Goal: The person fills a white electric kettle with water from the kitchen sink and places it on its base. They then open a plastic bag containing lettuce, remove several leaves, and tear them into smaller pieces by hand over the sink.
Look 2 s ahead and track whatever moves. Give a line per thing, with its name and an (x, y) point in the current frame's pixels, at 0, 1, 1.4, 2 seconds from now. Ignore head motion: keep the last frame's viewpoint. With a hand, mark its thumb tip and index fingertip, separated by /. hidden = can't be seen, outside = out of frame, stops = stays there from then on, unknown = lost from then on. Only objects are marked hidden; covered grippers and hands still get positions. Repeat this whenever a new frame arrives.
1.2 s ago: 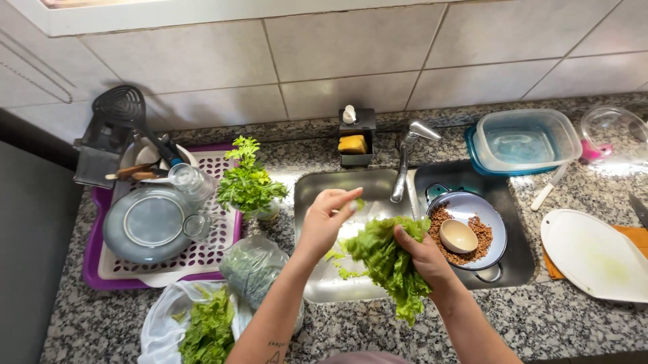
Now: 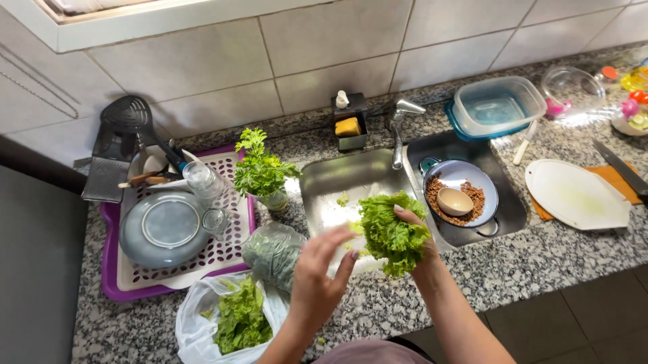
bunch of green lettuce leaves: (391, 233) (380, 235) (405, 228) (426, 225)
left hand: (356, 257)/(355, 235) (246, 296)/(243, 284) (309, 341)/(304, 347) (420, 230)/(396, 224)
right hand: (396, 209)/(380, 209) (366, 215)/(372, 217) (388, 211)/(408, 200) (415, 210)/(407, 206)

